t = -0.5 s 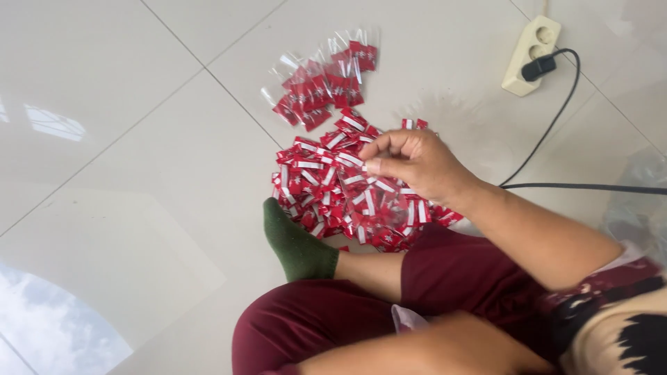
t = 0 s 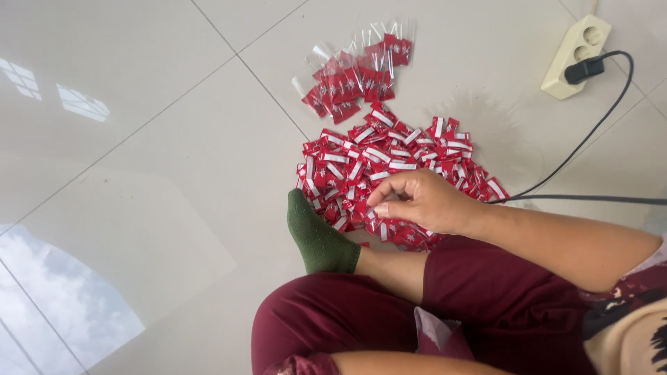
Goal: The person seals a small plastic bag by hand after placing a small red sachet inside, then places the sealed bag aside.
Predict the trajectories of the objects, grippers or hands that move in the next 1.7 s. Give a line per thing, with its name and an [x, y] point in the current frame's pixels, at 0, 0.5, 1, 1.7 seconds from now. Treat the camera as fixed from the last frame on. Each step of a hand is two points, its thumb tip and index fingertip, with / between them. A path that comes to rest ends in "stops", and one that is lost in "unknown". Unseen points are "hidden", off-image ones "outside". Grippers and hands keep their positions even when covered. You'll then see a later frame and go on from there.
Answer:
small clear plastic bag: [390, 226] [421, 205] [407, 210] [403, 211]
left hand: outside [413, 173]/[409, 152] [406, 181]/[407, 181] [397, 176]/[393, 177]
right hand: [377, 210]/[369, 206] [422, 180]/[419, 170] [412, 182]/[411, 176] [408, 183]/[411, 175]

